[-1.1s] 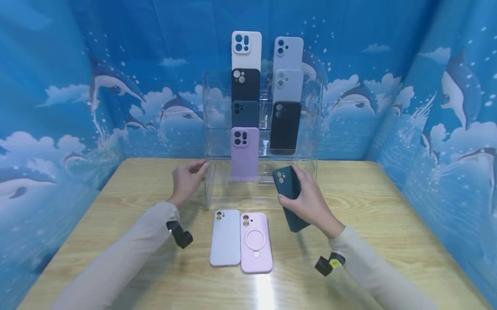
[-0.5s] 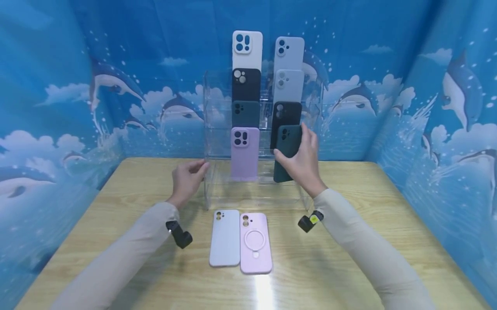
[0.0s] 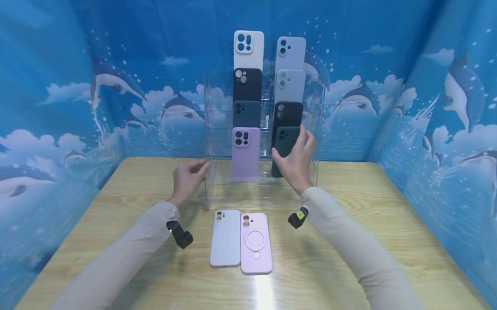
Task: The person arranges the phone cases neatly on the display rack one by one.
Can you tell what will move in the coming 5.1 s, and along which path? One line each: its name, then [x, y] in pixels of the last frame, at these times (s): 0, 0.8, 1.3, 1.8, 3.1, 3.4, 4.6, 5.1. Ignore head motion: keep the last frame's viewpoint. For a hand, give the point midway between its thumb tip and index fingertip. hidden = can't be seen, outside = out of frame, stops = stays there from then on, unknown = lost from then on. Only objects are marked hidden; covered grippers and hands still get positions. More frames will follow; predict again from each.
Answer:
pink phone case with ring: [256, 243] [256, 243] [256, 243] [256, 243] [256, 243] [255, 243] [261, 242] [260, 214]
right hand: [287, 134] [286, 142] [286, 143] [286, 144] [251, 221] [247, 224] [250, 224] [251, 194]

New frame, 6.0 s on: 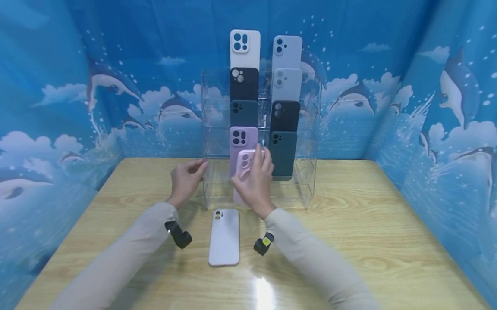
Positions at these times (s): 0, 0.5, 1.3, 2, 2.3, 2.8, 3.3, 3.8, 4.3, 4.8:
right hand: [246, 160] [243, 163] [242, 168] [240, 170] [240, 169] [239, 169] [235, 182] [222, 218] [216, 224] [217, 227]

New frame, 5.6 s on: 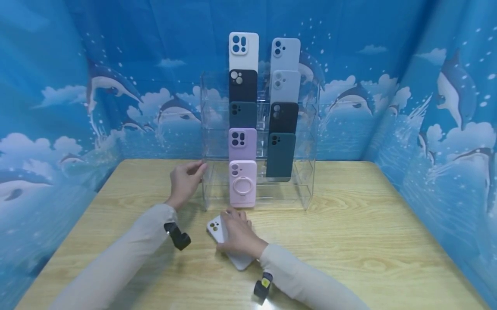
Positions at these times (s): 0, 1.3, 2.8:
white phone case: [231, 242] [280, 186] [280, 184]
right hand: [218, 231] [278, 170] [280, 170]

